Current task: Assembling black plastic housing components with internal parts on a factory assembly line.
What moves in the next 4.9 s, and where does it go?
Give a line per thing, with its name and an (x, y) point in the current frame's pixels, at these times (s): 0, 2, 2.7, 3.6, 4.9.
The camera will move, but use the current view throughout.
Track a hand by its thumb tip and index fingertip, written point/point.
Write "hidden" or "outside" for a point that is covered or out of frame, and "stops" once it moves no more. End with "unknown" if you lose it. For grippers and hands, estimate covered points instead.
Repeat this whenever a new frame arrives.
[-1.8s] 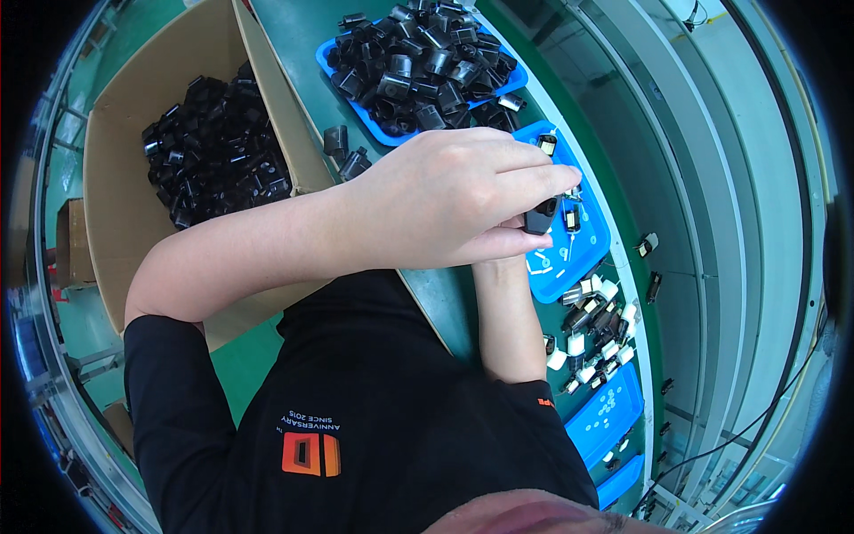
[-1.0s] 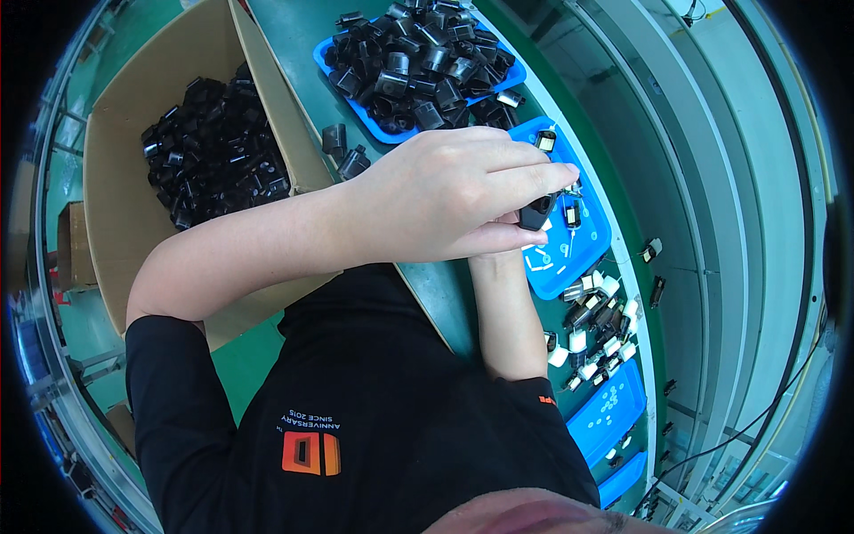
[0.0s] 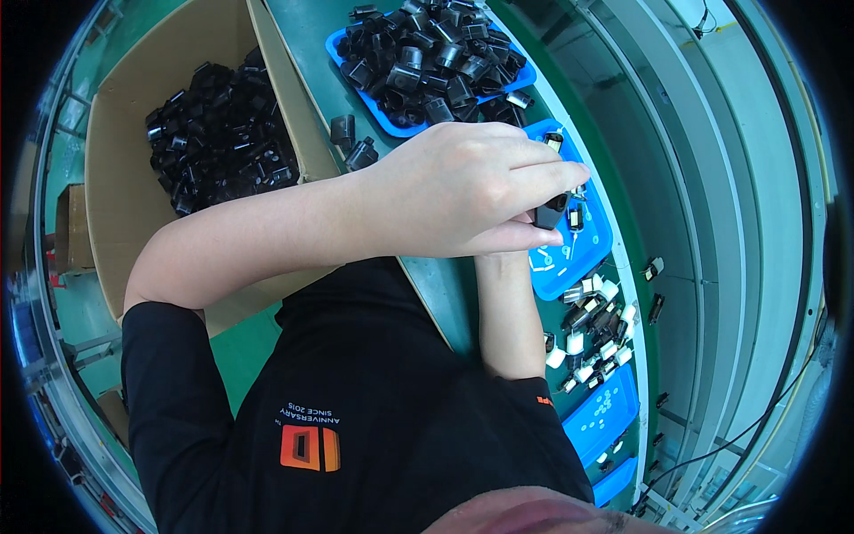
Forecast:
black plastic housing: (550, 212) (693, 315) hidden hidden hidden
black plastic housing: hidden hidden hidden (238, 71) (475, 146)
white-capped internal part: hidden hidden hidden (627, 171) (523, 163)
left hand: (546, 237)/(578, 177) (232, 149)/(233, 141) (232, 182)/(232, 171) (226, 90)/(241, 70) (472, 176)/(500, 131)
right hand: (567, 177)/(543, 147) (700, 290)/(688, 297) (692, 297)/(695, 284) (630, 197)/(638, 169) (512, 166)/(521, 141)

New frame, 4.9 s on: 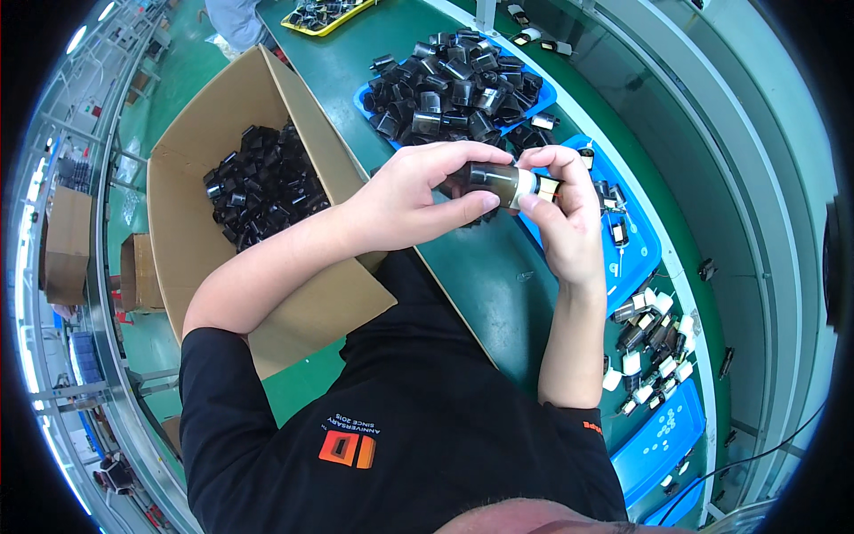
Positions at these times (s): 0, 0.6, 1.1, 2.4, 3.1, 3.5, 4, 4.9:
black plastic housing: (486, 182) (567, 233) (556, 218) (603, 149) hidden hidden hidden hidden
black plastic housing: hidden hidden hidden hidden hidden hidden (260, 136) (450, 164)
white-capped internal part: hidden hidden hidden hidden hidden hidden (609, 109) (523, 168)
left hand: (487, 210)/(508, 162) (557, 255)/(592, 197) (540, 232)/(586, 185) (450, 154)/(438, 92) (261, 287)/(252, 264) (255, 253)/(253, 241) (243, 137)/(255, 119) (428, 136)/(456, 162)
right hand: (524, 194)/(530, 167) (575, 214)/(558, 188) (598, 212)/(572, 153) (602, 167)/(613, 127) (669, 194)/(673, 178) (601, 102)/(605, 83) (614, 120)/(608, 102) (503, 184)/(532, 142)

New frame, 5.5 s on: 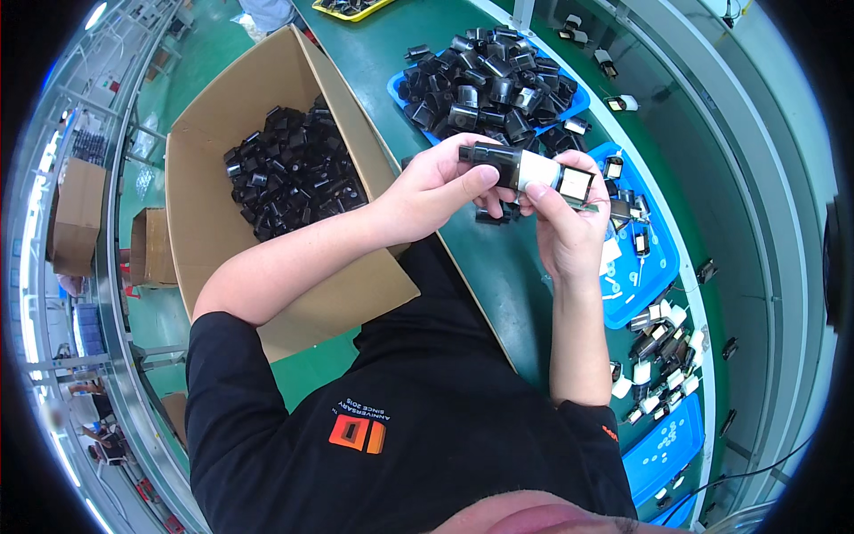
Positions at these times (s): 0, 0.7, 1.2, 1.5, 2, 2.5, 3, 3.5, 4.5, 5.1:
black plastic housing: (494, 163) (526, 164) (567, 221) (572, 234) (568, 231) (575, 218) (573, 184) (575, 207) hidden hidden
white-capped internal part: (621, 103) (621, 103) (621, 103) (621, 103) (621, 103) (621, 103) (621, 103) (621, 103) (621, 103) (691, 177)
left hand: (490, 172)/(504, 154) (525, 180)/(538, 146) (559, 245)/(596, 189) (558, 261)/(595, 203) (567, 258)/(595, 201) (570, 261)/(595, 206) (554, 236)/(565, 128) (552, 259)/(565, 152) (289, 279)/(286, 260) (284, 247)/(280, 232)
right hand: (534, 186)/(556, 155) (550, 187)/(561, 154) (571, 199)/(548, 175) (574, 198)/(545, 184) (567, 199)/(536, 178) (591, 188)/(562, 154) (567, 212)/(577, 146) (564, 245)/(573, 173) (664, 151)/(677, 164) (699, 175)/(697, 176)

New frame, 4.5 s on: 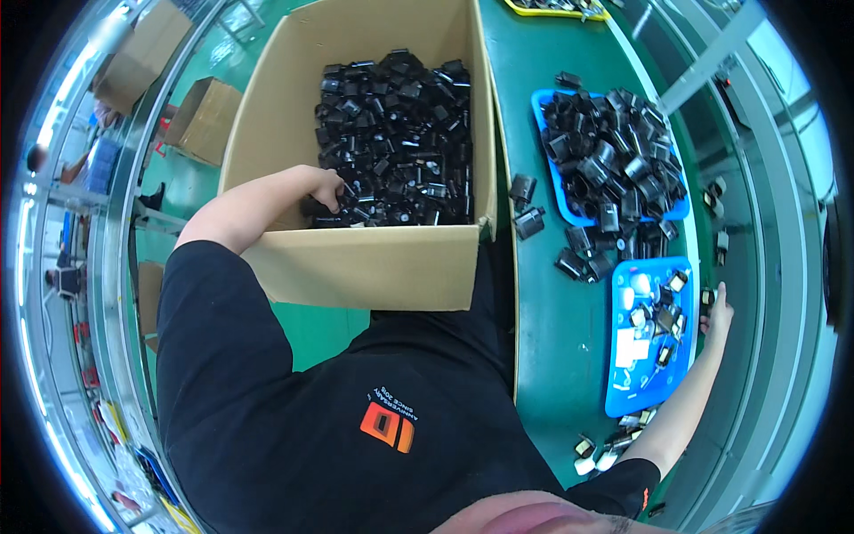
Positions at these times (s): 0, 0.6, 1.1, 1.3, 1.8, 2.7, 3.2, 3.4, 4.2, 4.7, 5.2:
black plastic housing: hidden hidden (436, 81) (478, 64) (597, 225) (602, 268) (651, 331) (652, 338) (664, 313) (666, 293) (712, 366)
white-capped internal part: (707, 298) (728, 333) hidden (782, 417) (647, 294) (628, 290) hidden hidden hidden hidden hidden
left hand: (335, 213)/(340, 192) (349, 181)/(352, 164) (429, 85)/(444, 68) (467, 64)/(479, 50) (593, 247)/(622, 228) (591, 283)/(625, 257) (648, 357)/(688, 330) (647, 362)/(685, 332) (637, 319)/(712, 289) (633, 350)/(682, 249) (396, 111)/(393, 108)
right hand: (717, 292)/(720, 308) (730, 328)/(729, 327) (757, 360)/(765, 336) (737, 347)/(751, 320) (638, 301)/(660, 282) (616, 293)/(636, 273) (660, 315)/(656, 294) (660, 328)/(652, 303) (647, 324)/(679, 257) (643, 332)/(677, 275) (703, 374)/(714, 363)

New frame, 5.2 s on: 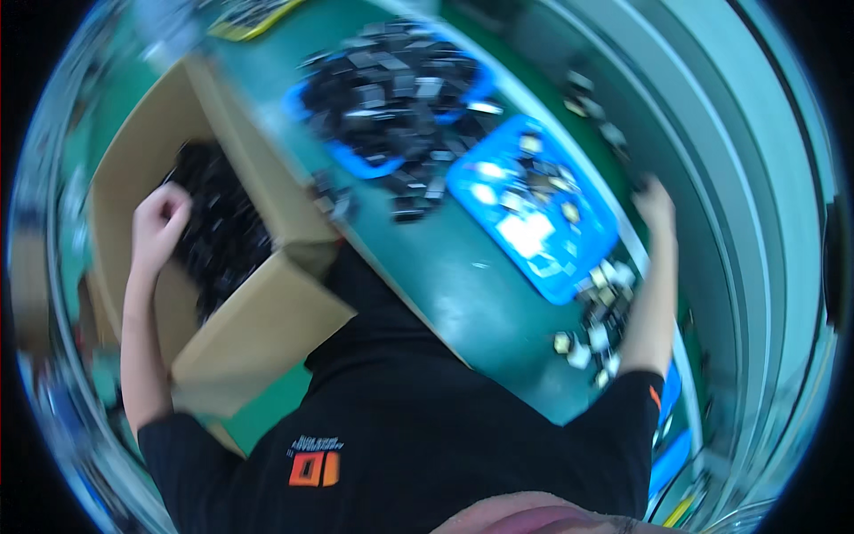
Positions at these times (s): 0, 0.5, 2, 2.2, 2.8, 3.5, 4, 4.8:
black plastic housing: hidden hidden (189, 132) (243, 120) (425, 213) (424, 207) (497, 210) (523, 238)
white-capped internal part: (615, 139) (620, 150) (545, 296) (473, 271) (502, 218) (476, 210) hidden hidden
left hand: (193, 207)/(191, 206) (230, 331)/(225, 314) (211, 146)/(194, 113) (257, 145)/(248, 111) (429, 237)/(457, 182) (428, 227)/(444, 183) (499, 235)/(521, 179) (523, 267)/(547, 208)
right hand: (637, 197)/(641, 181) (628, 150)/(635, 150) (626, 206)/(640, 181) (564, 197)/(578, 163) (482, 224)/(489, 198) (458, 210)/(464, 186) (517, 196)/(491, 170) (540, 192)/(499, 181)

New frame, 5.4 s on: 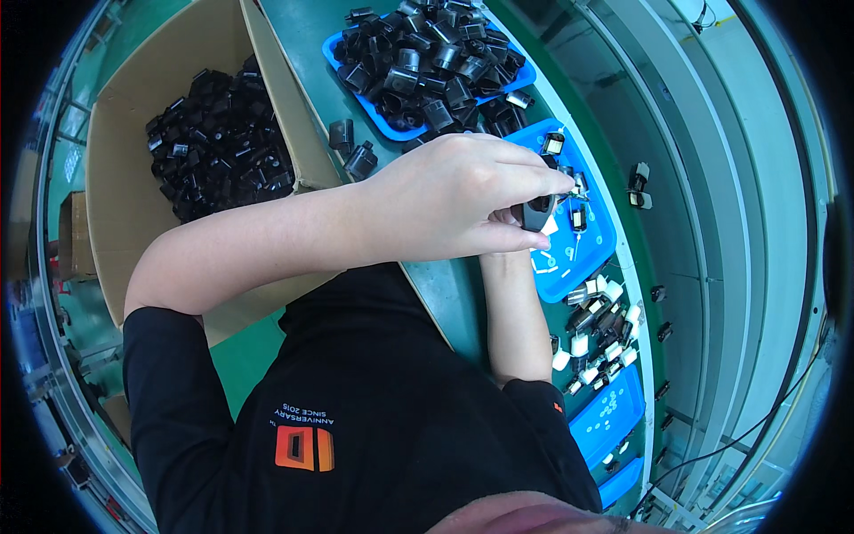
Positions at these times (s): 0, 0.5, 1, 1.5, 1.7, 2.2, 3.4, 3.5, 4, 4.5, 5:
black plastic housing: (535, 212) (517, 185) (515, 158) (654, 270) hidden hidden hidden hidden hidden hidden hidden
black plastic housing: hidden hidden hidden hidden hidden hidden hidden hidden (184, 120) (374, 89) (425, 207)
white-capped internal part: (640, 200) (640, 200) (640, 200) (640, 200) (640, 200) (666, 210) (597, 250) stops
white-capped internal part: hidden hidden hidden hidden hidden hidden (613, 288) (610, 282) (684, 269) (566, 168) (551, 139)
left hand: (533, 242)/(564, 190) (503, 210)/(555, 141) (511, 215)/(514, 107) (188, 109)/(188, 109) (179, 201)/(177, 172) (214, 246)/(216, 206) (224, 219)/(220, 223) (226, 226)/(213, 221) (194, 133)/(186, 112) (355, 110)/(340, 108) (370, 239)/(393, 198)
right hand: (550, 193)/(519, 167) (502, 214)/(517, 126) (505, 211)/(527, 133) (649, 270)/(659, 259) (655, 230)/(669, 233) (650, 217)/(653, 227) (608, 288)/(621, 276) (606, 288)/(617, 277) (679, 277)/(691, 269) (584, 186)/(584, 143) (564, 146)/(563, 128)

